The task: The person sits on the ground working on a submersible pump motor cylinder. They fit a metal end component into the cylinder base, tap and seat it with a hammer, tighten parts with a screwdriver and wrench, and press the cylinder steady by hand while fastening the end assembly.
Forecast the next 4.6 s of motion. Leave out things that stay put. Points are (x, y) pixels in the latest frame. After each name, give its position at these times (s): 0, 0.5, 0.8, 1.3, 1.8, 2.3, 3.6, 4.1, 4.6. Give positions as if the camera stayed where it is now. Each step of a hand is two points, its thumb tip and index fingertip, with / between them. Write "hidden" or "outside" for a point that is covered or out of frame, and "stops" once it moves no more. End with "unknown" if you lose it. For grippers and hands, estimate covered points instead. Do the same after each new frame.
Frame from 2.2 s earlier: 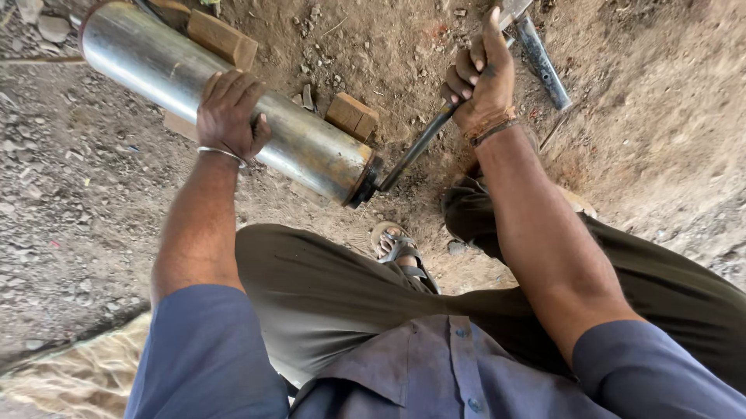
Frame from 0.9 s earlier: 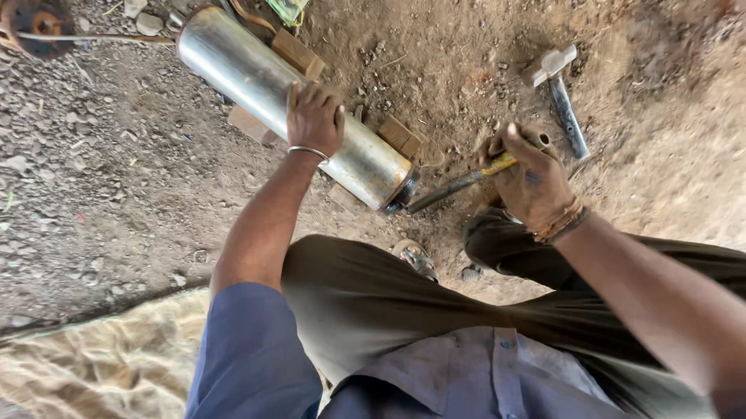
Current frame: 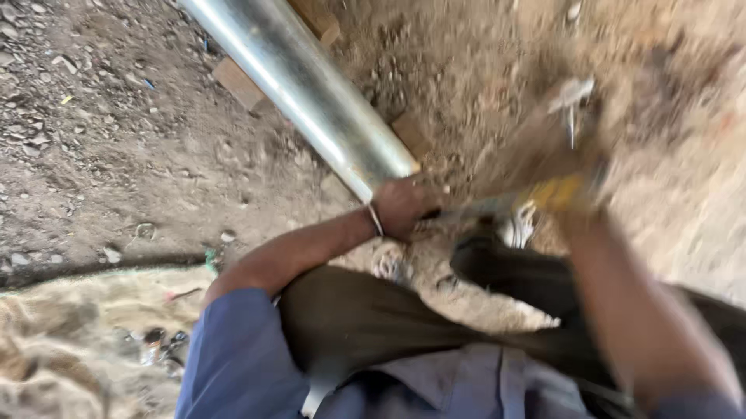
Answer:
steel extension pipe with yellow paint: (515, 201) (487, 245) (491, 231) (481, 257) (389, 285) (385, 299) (369, 297) (358, 280) (348, 272)
left hand: (434, 233)/(438, 207) (430, 242)/(441, 219) (432, 239)/(428, 217) (416, 255)/(415, 222) (389, 145)/(389, 109) (376, 134)/(380, 113) (375, 131)/(380, 107) (375, 133)/(379, 110) (378, 132)/(377, 113)
right hand: (612, 114)/(543, 102) (552, 164)/(485, 159) outside/(682, 37) (698, 140)/(588, 133) (380, 400)/(401, 369) (385, 353)/(355, 329) (353, 339)/(357, 340) (318, 330)/(314, 321) (296, 317)/(305, 311)

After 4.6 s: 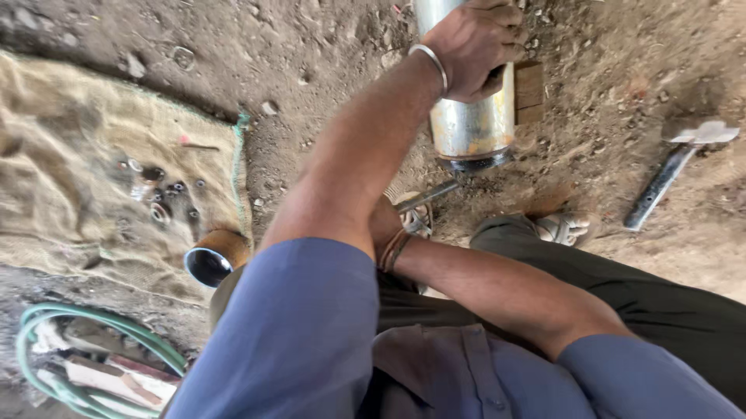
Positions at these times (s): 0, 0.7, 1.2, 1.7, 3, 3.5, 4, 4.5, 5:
steel extension pipe with yellow paint: (399, 208) (389, 197) (396, 185) (442, 207) (702, 32) (736, 12) stops
black L-shaped hex key: (459, 180) (454, 180) (455, 181) (508, 213) (610, 189) (574, 186) (537, 184) (486, 175) (491, 170)
left hand: (499, 74)/(510, 52) (500, 69)/(515, 50) (498, 74)/(516, 51) (514, 67)/(516, 47) (384, 187)/(389, 188) (378, 189)/(383, 195) (448, 185)/(449, 184) (469, 165)/(477, 172) (476, 160)/(481, 167)
right hand: (327, 227)/(336, 225) (312, 218)/(319, 212) (315, 199)/(324, 193) (355, 217)/(366, 206) (653, 128)/(660, 112) (586, 181)/(597, 173) (549, 194)/(542, 181) (494, 177)/(501, 173) (500, 173)/(515, 168)

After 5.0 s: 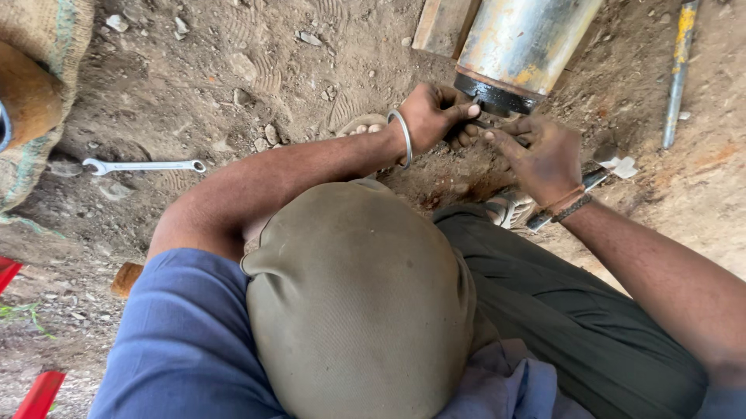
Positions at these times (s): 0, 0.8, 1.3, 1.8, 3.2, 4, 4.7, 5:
black L-shaped hex key: (485, 126) (492, 128) (459, 113) (463, 118) (468, 120) (491, 127) (463, 118) (470, 122)
left hand: (476, 107)/(473, 119) (474, 116)/(475, 133) (341, 27)/(354, 62) (420, 59)/(413, 86) (423, 52)/(416, 69) (478, 128)/(468, 119) (398, 24)/(398, 37) (446, 100)/(449, 93)
right hand: (493, 133)/(505, 133) (500, 138)/(509, 134) (381, 113)/(387, 107) (445, 101)/(426, 127) (430, 126)/(433, 110) (507, 120)/(487, 105) (427, 129)/(431, 96) (449, 124)/(447, 114)

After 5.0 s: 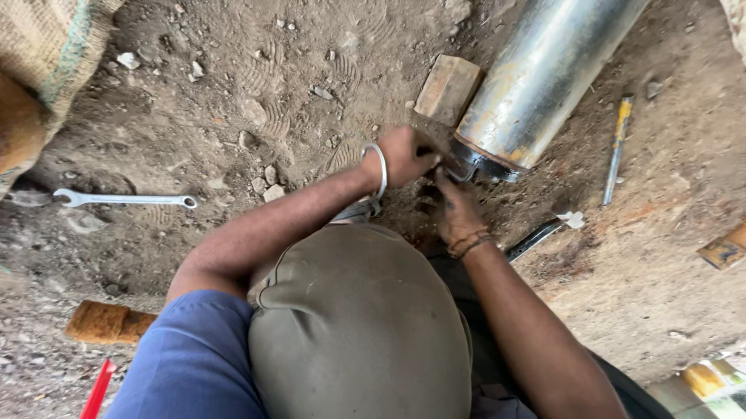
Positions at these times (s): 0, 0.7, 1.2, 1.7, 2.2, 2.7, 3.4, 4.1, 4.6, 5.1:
black L-shaped hex key: (455, 176) (489, 197) (459, 178) (425, 144) (425, 144) (410, 154) (445, 201) (448, 214) (442, 210) (439, 215)
left hand: (439, 159)/(440, 151) (466, 183)/(450, 190) (414, 93)/(411, 105) (460, 193)/(452, 180) (428, 130)/(426, 122) (406, 135)/(401, 130) (458, 188)/(450, 183) (471, 192)/(457, 188) (473, 195)/(457, 189) (469, 198)/(450, 192)
right hand: (438, 177)/(433, 166) (508, 205)/(514, 198) (411, 168)/(425, 151) (478, 195)/(468, 185) (439, 177)/(438, 172) (428, 140)/(435, 152) (450, 207)/(445, 198) (456, 210)/(452, 207) (449, 208)/(448, 205) (447, 210)/(451, 201)

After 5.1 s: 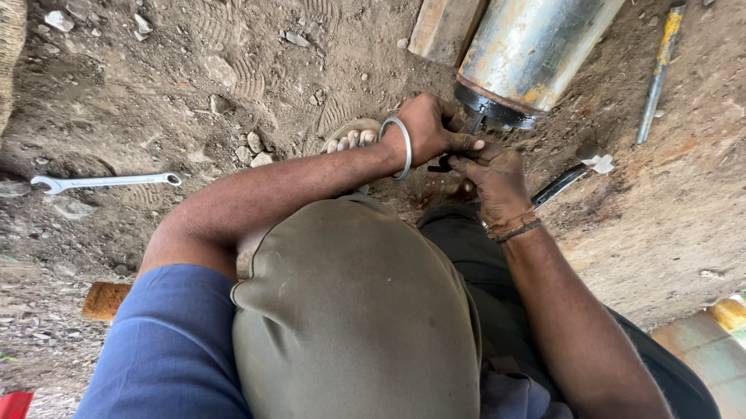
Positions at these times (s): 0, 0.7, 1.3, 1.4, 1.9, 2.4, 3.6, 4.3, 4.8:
black L-shaped hex key: (444, 166) (454, 163) (457, 165) (458, 159) (461, 159) (455, 163) (450, 157) (444, 165) (452, 169)
left hand: (476, 145)/(455, 140) (477, 142)/(461, 143) (475, 142)/(466, 141) (474, 140)/(464, 141) (472, 146)/(460, 145) (474, 139)/(466, 144) (479, 134)/(471, 131) (484, 121)/(475, 120) (484, 122)/(475, 118)
right hand: (452, 161)/(456, 150) (445, 176)/(441, 168) (461, 158)/(456, 168) (464, 159)/(455, 165) (455, 158)/(459, 151) (457, 158)/(457, 150) (451, 159)/(453, 156) (456, 154)/(454, 150) (460, 151)/(458, 150)

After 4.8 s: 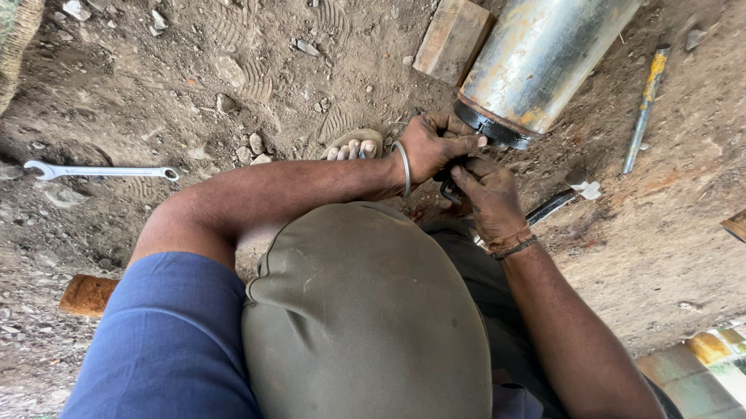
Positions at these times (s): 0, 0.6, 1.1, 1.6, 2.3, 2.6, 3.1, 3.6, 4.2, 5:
black L-shaped hex key: (446, 186) (446, 183) (444, 177) (441, 185) (462, 176) (469, 172) (576, 244) (522, 181) (577, 206) (547, 184)
dark socket-head bolt: (480, 132) (475, 142) (478, 138) (477, 137) outside outside stops
left hand: (479, 143)/(471, 139) (470, 160)/(459, 156) (475, 153)/(462, 149) (471, 154)/(465, 155) outside outside (467, 77)/(471, 56) (459, 173)/(533, 116) (476, 162)/(519, 119) (474, 159)/(512, 121)
right hand: (455, 169)/(453, 168) (455, 172)/(455, 163) (452, 177)/(451, 169) (447, 184)/(443, 177) (442, 196)/(439, 177) (471, 188)/(472, 175) (565, 250)/(561, 243) (514, 188)/(514, 172) (581, 194)/(577, 178) (538, 180)/(542, 166)

